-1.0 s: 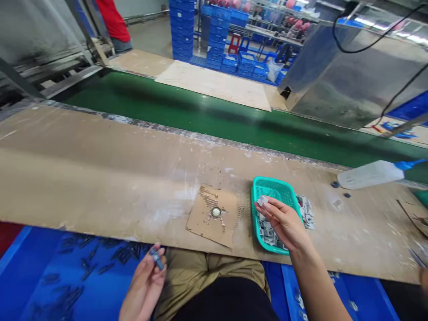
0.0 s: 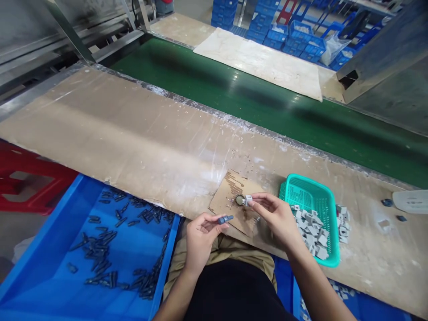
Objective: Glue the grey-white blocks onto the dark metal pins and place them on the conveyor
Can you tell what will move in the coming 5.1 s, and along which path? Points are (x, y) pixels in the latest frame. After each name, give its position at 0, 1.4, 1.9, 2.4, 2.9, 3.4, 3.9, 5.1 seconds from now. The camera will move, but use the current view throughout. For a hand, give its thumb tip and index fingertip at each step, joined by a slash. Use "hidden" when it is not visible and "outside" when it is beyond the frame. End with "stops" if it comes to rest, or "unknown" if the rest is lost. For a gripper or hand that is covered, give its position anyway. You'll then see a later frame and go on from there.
grey-white block: (248, 201) (277, 181) (330, 152) stops
dark metal pin: (225, 219) (281, 183) hidden hidden hidden (311, 168) stops
grey-white block: hidden hidden hidden (306, 205) (306, 209) (237, 204) (237, 211) (288, 171)
dark metal pin: hidden hidden hidden hidden hidden (154, 245) (190, 233) (282, 169)
left hand: (228, 224)/(219, 221) (205, 216)/(203, 207) (161, 252)/(159, 246) (162, 260)/(164, 259) (157, 257)/(157, 258) (157, 242)/(154, 241) (203, 232)/(199, 229) (174, 224)/(169, 212)
right hand: (247, 202)/(248, 199) (278, 181)/(276, 178) (326, 138)/(322, 137) (299, 207)/(291, 201) (302, 208)/(295, 202) (243, 203)/(240, 199) (244, 208)/(244, 205) (285, 170)/(285, 167)

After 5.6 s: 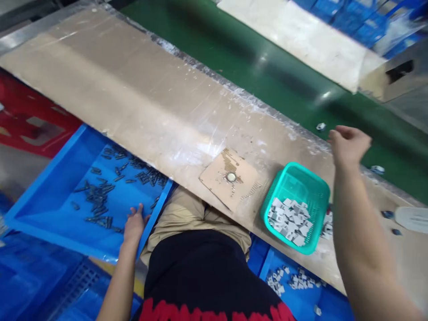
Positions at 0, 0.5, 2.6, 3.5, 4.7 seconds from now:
left hand: (150, 214)/(142, 207) (157, 216)/(154, 214) (176, 247)/(184, 241) (175, 247)/(184, 238) (186, 236)/(190, 229)
right hand: (329, 131)/(333, 131) (284, 203)/(281, 197) (290, 219)/(288, 209) (290, 220)/(287, 209) (292, 222)/(287, 212)

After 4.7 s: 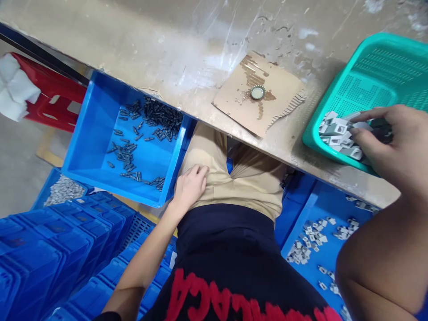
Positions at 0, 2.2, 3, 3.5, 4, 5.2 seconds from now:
grey-white block: hidden hidden (363, 117) outside outside (243, 73)
dark metal pin: hidden hidden (136, 186) (173, 165) (189, 135) (216, 138)
left hand: (203, 177)/(207, 172) (281, 212)/(269, 219) (141, 184)/(129, 172) (171, 169)/(167, 152) (195, 138)/(192, 136) (208, 127)/(210, 127)
right hand: (357, 134)/(347, 125) (351, 131)/(357, 116) (355, 121)/(355, 122) (426, 85)/outside (427, 65)/outside (253, 82)/(252, 81)

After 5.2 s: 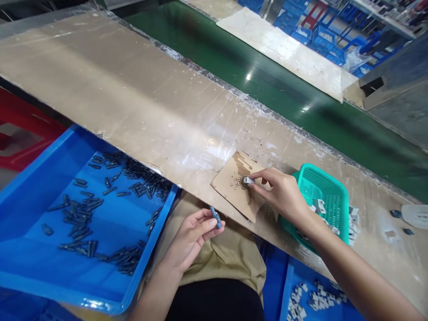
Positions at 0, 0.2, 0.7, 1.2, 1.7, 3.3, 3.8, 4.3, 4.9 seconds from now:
grey-white block: (247, 180) (259, 175) (275, 193) (284, 205) (280, 212) (375, 135) stops
dark metal pin: (216, 218) (230, 208) (247, 200) (251, 209) (261, 219) (374, 137) stops
grey-white block: hidden hidden hidden hidden hidden hidden (313, 199) (299, 182) (247, 180)
left hand: (218, 220)/(218, 216) (232, 211)/(232, 207) (251, 203)/(245, 199) (250, 215)/(251, 208) (251, 230)/(257, 222) unknown
right hand: (251, 182)/(249, 179) (260, 178)/(255, 170) (272, 196)/(271, 192) (279, 207)/(279, 204) (276, 214)/(278, 214) (341, 151)/(338, 147) (312, 203)/(303, 193) (300, 186)/(292, 177) (250, 183)/(245, 181)

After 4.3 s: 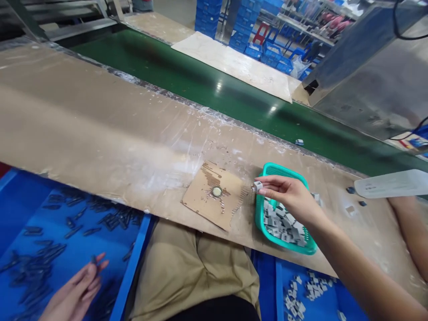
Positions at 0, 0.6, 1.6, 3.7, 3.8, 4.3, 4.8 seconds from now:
grey-white block: (257, 186) (209, 194) (203, 225) (295, 130) stops
dark metal pin: hidden (174, 231) (218, 230) (292, 128) stops
grey-white block: hidden hidden hidden (278, 182) (280, 179) (240, 190) (212, 192)
dark metal pin: hidden hidden hidden hidden hidden (131, 242) (184, 226)
right hand: (258, 189)/(254, 181) (218, 194)/(214, 194) (215, 227)/(218, 227) (280, 181)/(273, 181) (283, 179)/(279, 178) (243, 193)/(238, 186) (219, 195)/(211, 191)

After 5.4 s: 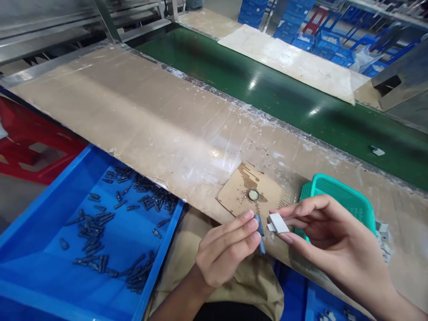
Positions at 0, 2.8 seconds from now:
left hand: (247, 242)/(264, 236) (143, 223)/(143, 222)

